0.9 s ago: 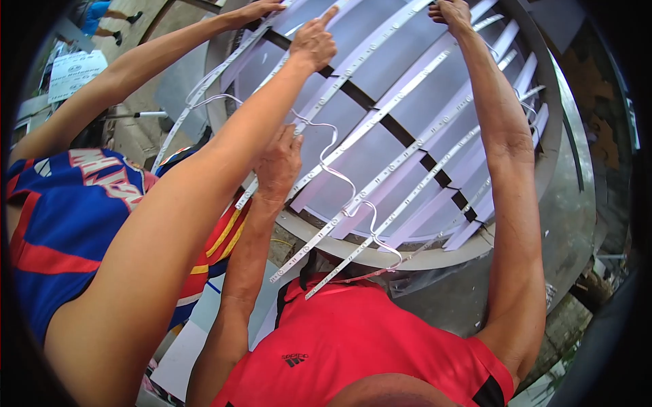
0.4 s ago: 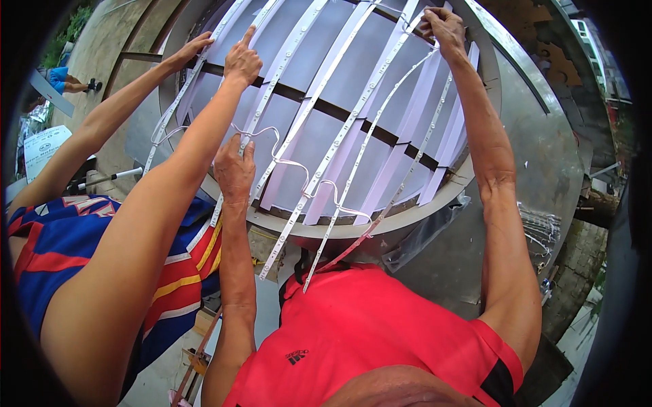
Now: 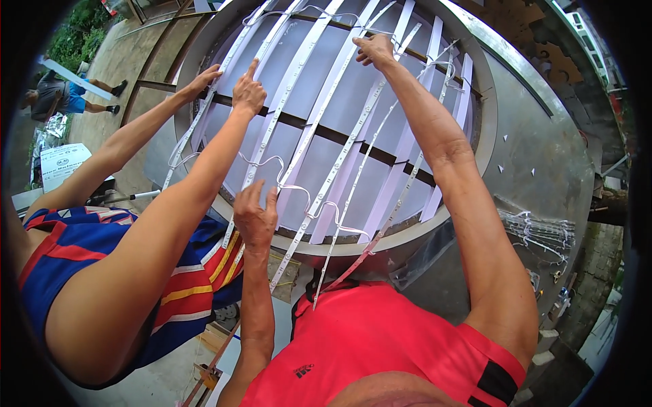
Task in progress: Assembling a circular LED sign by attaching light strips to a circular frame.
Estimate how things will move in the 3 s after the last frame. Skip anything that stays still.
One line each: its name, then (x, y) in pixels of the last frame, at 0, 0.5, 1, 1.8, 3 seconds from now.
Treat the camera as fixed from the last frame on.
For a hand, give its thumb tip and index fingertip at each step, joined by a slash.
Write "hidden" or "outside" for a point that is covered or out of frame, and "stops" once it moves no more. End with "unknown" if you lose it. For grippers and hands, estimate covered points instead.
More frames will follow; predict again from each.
left hand: (271, 190)/(261, 180) (289, 186)/(286, 180) (299, 176)/(293, 172) (299, 175)/(294, 171) (256, 166)/(250, 164)
right hand: (351, 40)/(359, 48) (359, 31)/(362, 34) (357, 30)/(361, 35) (357, 32)/(363, 28) (372, 45)/(378, 33)

